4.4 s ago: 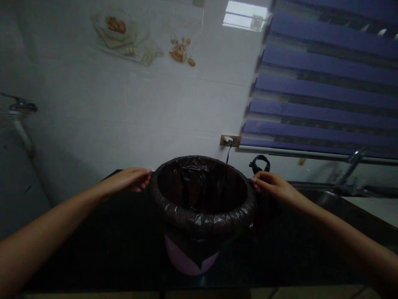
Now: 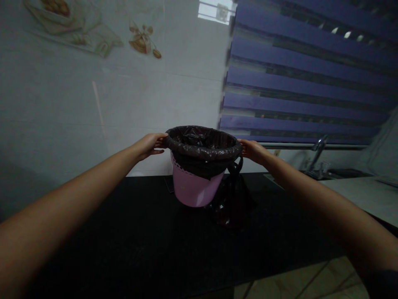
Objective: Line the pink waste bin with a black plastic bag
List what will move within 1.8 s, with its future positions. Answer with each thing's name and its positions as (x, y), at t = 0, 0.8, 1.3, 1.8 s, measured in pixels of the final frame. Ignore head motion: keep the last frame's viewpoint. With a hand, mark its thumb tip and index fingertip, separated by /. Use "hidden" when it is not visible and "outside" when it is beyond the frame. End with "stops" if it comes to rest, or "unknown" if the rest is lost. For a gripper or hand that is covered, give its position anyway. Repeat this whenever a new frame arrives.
pink plastic waste bin: (198, 180) (201, 176) (215, 179) (230, 181)
black plastic bin liner: (203, 148) (206, 149) (221, 150) (237, 150)
left hand: (169, 136)/(167, 139) (181, 137)/(180, 138) (191, 138)/(192, 140) (205, 138)/(206, 140)

